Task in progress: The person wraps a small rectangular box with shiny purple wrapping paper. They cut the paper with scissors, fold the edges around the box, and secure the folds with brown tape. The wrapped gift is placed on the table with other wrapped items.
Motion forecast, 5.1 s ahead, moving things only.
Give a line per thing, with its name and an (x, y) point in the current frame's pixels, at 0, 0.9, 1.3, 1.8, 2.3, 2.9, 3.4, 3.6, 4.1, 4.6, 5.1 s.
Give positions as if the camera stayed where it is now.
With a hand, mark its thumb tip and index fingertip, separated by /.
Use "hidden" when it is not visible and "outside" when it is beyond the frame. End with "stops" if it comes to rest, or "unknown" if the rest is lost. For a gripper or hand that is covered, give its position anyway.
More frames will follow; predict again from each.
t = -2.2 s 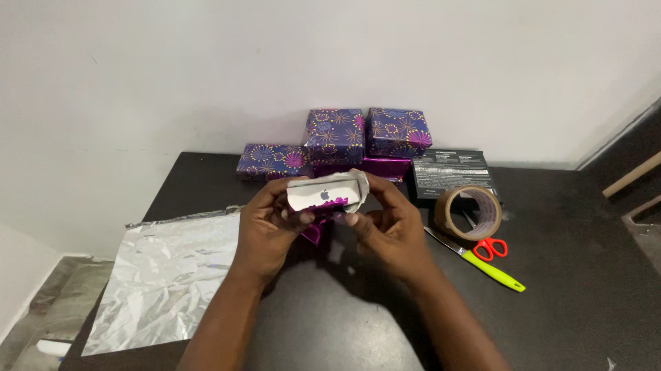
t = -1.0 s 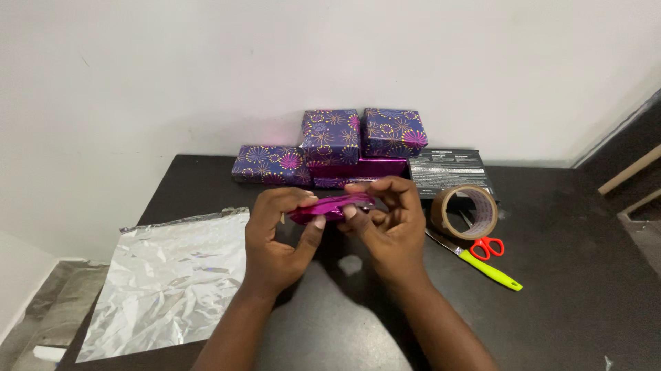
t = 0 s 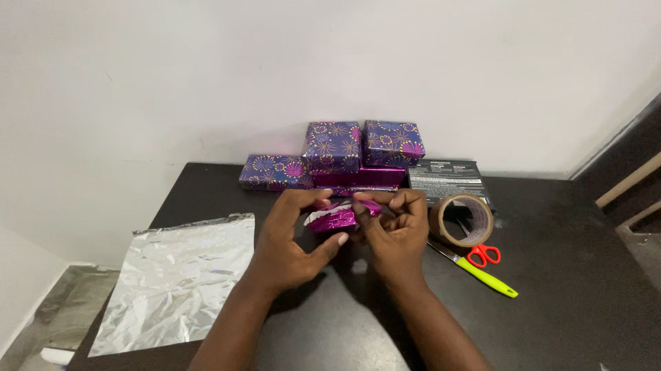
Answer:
box in shiny magenta wrapping paper: (339, 218) (340, 215) (360, 213) (361, 209) (362, 204) (360, 209) (357, 208) (355, 207) (352, 206) (346, 206) (344, 205)
left hand: (340, 235)/(327, 195) (350, 226)/(341, 178) (378, 207)/(378, 189) (382, 207)/(381, 194) (365, 204)/(374, 176) (362, 200)/(378, 186) (366, 206)/(390, 190) (367, 207)/(385, 194) (348, 200)/(355, 195) (331, 205)/(301, 170) (322, 210)/(310, 208)

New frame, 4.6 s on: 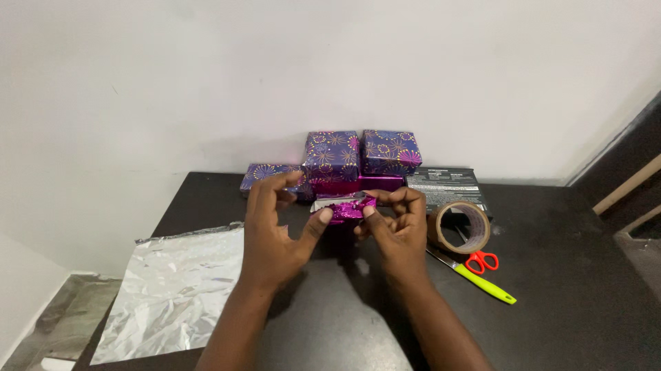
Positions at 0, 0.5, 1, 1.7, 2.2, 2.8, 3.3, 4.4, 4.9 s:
left hand: (329, 211)/(300, 177) (320, 215)/(308, 214) (335, 227)/(317, 214) (325, 227)/(323, 216) (321, 226)/(320, 215) (334, 236)/(317, 207) (318, 221)/(312, 199) (331, 235)/(324, 214) (330, 233)/(324, 219)
right hand: (370, 210)/(391, 196) (368, 211)/(389, 195) (368, 209)/(374, 193) (369, 212)/(370, 203) stops

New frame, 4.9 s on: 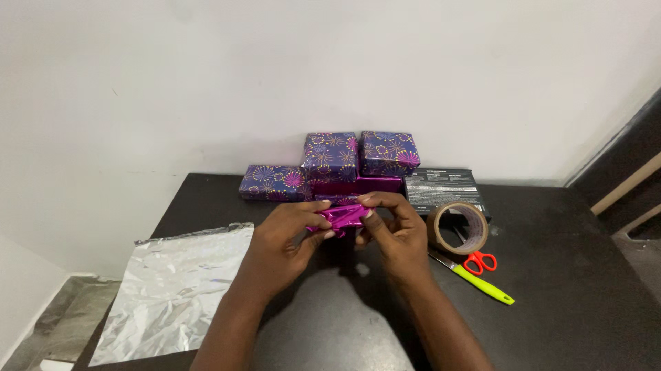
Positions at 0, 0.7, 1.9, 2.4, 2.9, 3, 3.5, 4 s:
box in shiny magenta wrapping paper: (340, 218) (341, 218) (334, 234) (336, 275) (336, 282) (334, 284) (334, 283) (337, 272)
left hand: (329, 235)/(323, 221) (326, 236)/(320, 223) (325, 222)/(318, 212) (324, 211)/(321, 202) (320, 214)/(322, 217) (323, 216)/(325, 216) (327, 225)/(332, 222) (321, 219)/(325, 215)
right hand: (366, 213)/(367, 204) (371, 223)/(366, 200) (360, 221)/(371, 212) (360, 214)/(366, 214) (350, 223)/(356, 226) (349, 224)/(355, 226) (350, 220)/(353, 225) (411, 199)/(424, 197)

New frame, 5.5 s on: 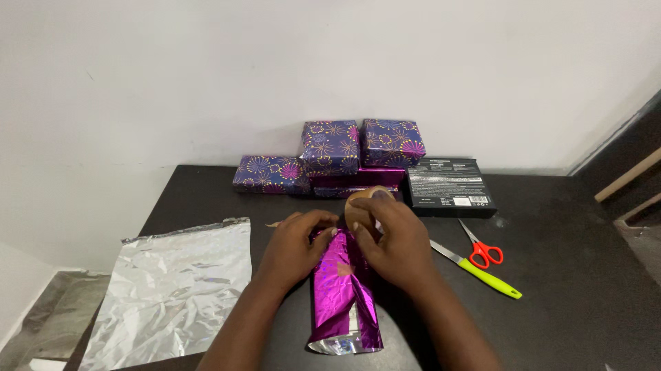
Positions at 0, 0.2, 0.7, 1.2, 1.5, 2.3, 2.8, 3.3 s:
box in shiny magenta wrapping paper: (343, 289) (344, 289) (342, 287) (344, 290) (350, 301) stops
roll of brown packing tape: (370, 208) (375, 208) (380, 205) (350, 191) (343, 187) (337, 195) (339, 192) (332, 191)
left hand: (333, 233)/(333, 219) (329, 232)/(330, 217) (329, 227)/(326, 210) (339, 241)/(318, 188) (344, 242)/(315, 179) (344, 236)/(335, 207) (338, 233)/(333, 217) (327, 219)/(332, 211)
right hand: (358, 227)/(357, 203) (365, 215)/(369, 196) (380, 201)/(389, 184) (362, 210)/(377, 178) (345, 225)/(352, 197) (353, 216)/(353, 199) (359, 215)/(356, 198) (347, 223)/(353, 200)

